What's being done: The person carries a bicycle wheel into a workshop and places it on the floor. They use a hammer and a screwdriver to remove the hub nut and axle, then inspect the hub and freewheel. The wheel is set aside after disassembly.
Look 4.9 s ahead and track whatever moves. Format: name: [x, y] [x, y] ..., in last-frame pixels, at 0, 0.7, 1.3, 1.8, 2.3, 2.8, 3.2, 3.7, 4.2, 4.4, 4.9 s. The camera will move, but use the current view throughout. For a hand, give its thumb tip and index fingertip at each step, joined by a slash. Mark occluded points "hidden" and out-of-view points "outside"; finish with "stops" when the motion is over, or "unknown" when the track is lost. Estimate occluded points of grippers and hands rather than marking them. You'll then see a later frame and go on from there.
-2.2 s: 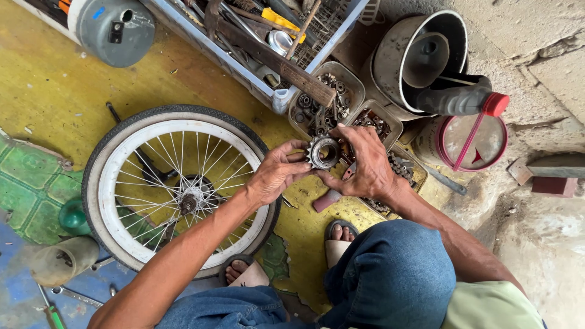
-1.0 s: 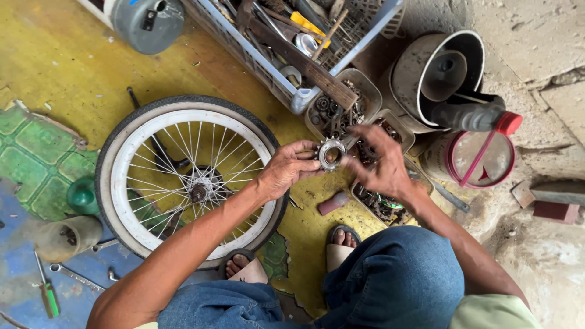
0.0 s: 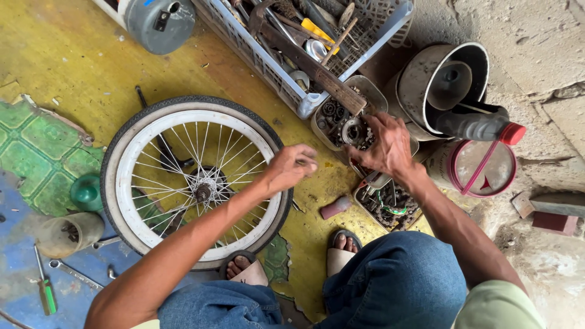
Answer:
metal freewheel sprocket: [355, 133] [362, 162] [362, 162] [362, 162] [362, 162] [362, 162] hidden hidden hidden hidden hidden
white-rimmed bicycle wheel: [197, 184] [207, 185] [208, 183] [224, 199] [151, 160] [138, 145] [143, 127] [185, 95] [191, 99] [212, 92] [212, 93]
left hand: [314, 168]/[317, 154] [121, 151]/[96, 153] [124, 162]/[112, 169] [160, 195]/[132, 184] [95, 187]/[20, 173] [117, 148]/[60, 143] [82, 83]/[57, 94] [149, 10]/outside [169, 13]/outside [164, 33]/outside [174, 118]/[174, 106]
right hand: [348, 150]/[363, 118] [352, 128]/[368, 109] [291, 169]/[284, 162] [256, 145]/[253, 122] [240, 112]/[242, 78] [220, 83]/[223, 67] [228, 122]/[227, 120] [243, 84]/[238, 87] [231, 88]/[245, 93] [240, 87]/[242, 89] [238, 91]/[247, 92]

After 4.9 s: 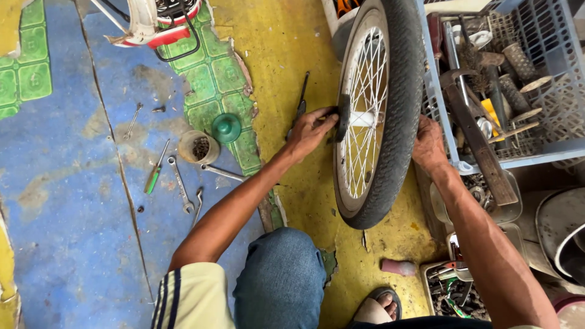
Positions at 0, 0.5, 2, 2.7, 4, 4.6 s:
white-rimmed bicycle wheel: [377, 114] [363, 117] [330, 127] [335, 130] [345, 105] [356, 103]
left hand: [338, 116]/[337, 106] [329, 117]/[332, 112] [320, 132]/[322, 120] [320, 124]/[325, 129] [386, 87]/[340, 32] [392, 90]/[368, 37]
right hand: [395, 123]/[398, 128] [393, 125]/[392, 132] [369, 144]/[364, 138] [367, 138]/[364, 149] [373, 121]/[373, 113] [379, 127]/[381, 116]

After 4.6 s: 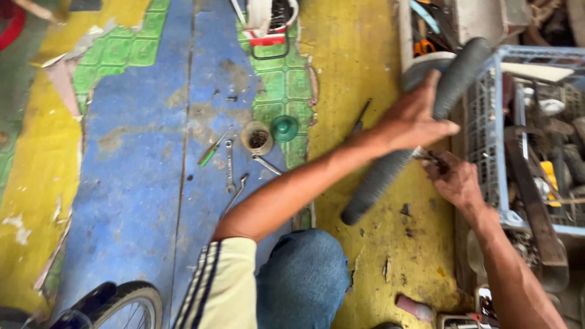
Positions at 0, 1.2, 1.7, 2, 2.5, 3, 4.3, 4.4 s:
white-rimmed bicycle wheel: [413, 135] [404, 138] [413, 142] [415, 143] [415, 142] [410, 140] [374, 162] [373, 165]
left hand: [454, 129]/[441, 79] [445, 125]/[426, 70] [464, 138]/[444, 83] [469, 139]/[452, 83] [469, 140]/[455, 85] [456, 128]/[431, 73] [355, 102]/[350, 98] [358, 102]/[352, 98]
right hand: [428, 164]/[432, 155] [423, 179]/[429, 168] [422, 179]/[432, 167] [429, 172]/[432, 179] [427, 173]/[431, 184] [425, 168]/[428, 171] [392, 174]/[392, 186] [392, 174]/[392, 186]

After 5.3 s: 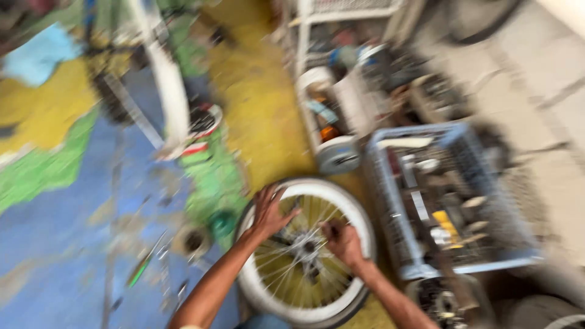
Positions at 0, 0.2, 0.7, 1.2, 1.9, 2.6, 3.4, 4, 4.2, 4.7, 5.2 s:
left hand: [302, 209]/[286, 183] [321, 207]/[307, 179] [340, 196]/[329, 171] [321, 202]/[310, 181] [284, 203]/[276, 190] [260, 213]/[246, 200] [258, 222]/[248, 208] [266, 214]/[253, 198] [262, 218]/[246, 201] [236, 276]/[216, 261] outside
right hand: [320, 220]/[324, 226] [338, 207]/[340, 216] [347, 207]/[352, 189] [327, 204]/[333, 192] [333, 212]/[337, 204] [344, 225]/[349, 218] [348, 233]/[350, 232] [331, 223]/[336, 233] [330, 220]/[333, 227] [350, 245]/[352, 259] [255, 221]/[274, 239]

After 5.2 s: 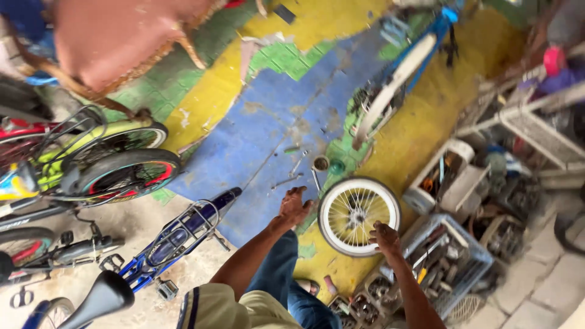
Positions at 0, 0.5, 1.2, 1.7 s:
left hand: [313, 202]/[306, 185] [259, 129]/[243, 117] [250, 14]/[233, 7] outside
right hand: [375, 218]/[371, 222] [342, 130]/[344, 139] [300, 8]/[301, 11] outside

